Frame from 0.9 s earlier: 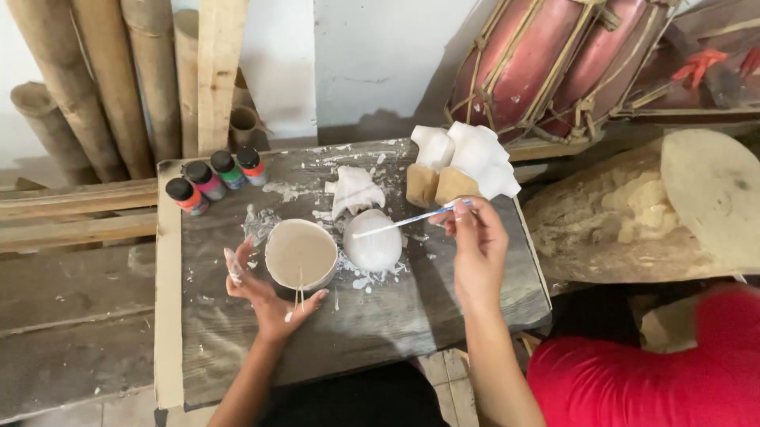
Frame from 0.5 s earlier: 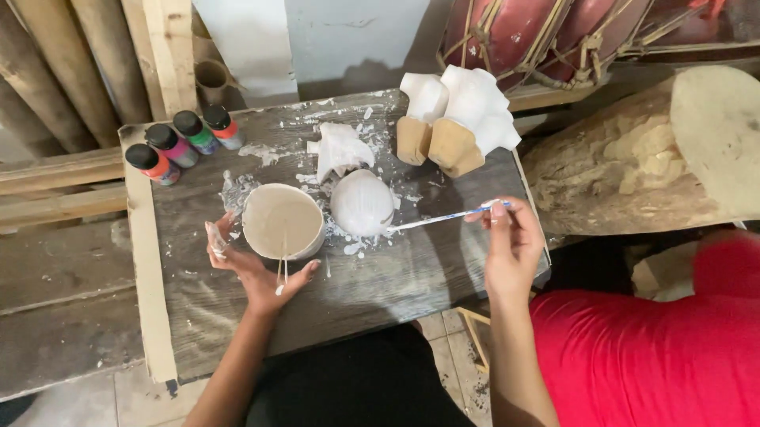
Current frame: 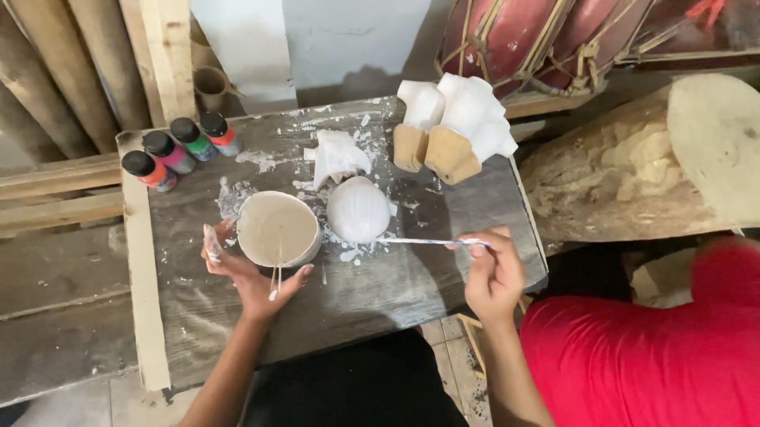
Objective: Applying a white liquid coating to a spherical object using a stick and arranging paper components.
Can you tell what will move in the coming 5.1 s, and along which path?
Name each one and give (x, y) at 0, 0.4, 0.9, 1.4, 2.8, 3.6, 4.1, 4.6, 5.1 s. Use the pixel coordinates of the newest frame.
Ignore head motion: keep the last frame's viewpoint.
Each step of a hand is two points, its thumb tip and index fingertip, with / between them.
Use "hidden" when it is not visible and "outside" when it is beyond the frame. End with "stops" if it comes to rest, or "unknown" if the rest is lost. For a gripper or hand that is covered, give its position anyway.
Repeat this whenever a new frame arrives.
thin blue and white paintbrush: (432, 242) (434, 254) (425, 256) (434, 256) (439, 223) (438, 230) (416, 245) (424, 236) (404, 245)
right hand: (476, 241)/(464, 240) (473, 257)/(459, 253) (464, 265)/(448, 261) (473, 271)/(460, 264) (477, 230)/(464, 226) (475, 237)/(460, 233) (449, 247)/(433, 245) (464, 246)/(448, 240) (440, 253)/(426, 250)

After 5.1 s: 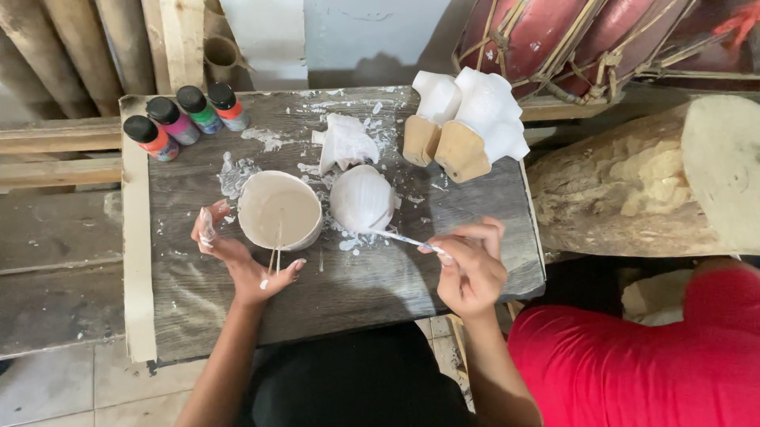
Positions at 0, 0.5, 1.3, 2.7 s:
thin blue and white paintbrush: (407, 240) (392, 244) (403, 248) (397, 252)
right hand: (444, 251)/(429, 246) (428, 248)/(414, 247) (437, 265)/(423, 258) (430, 272)/(417, 265)

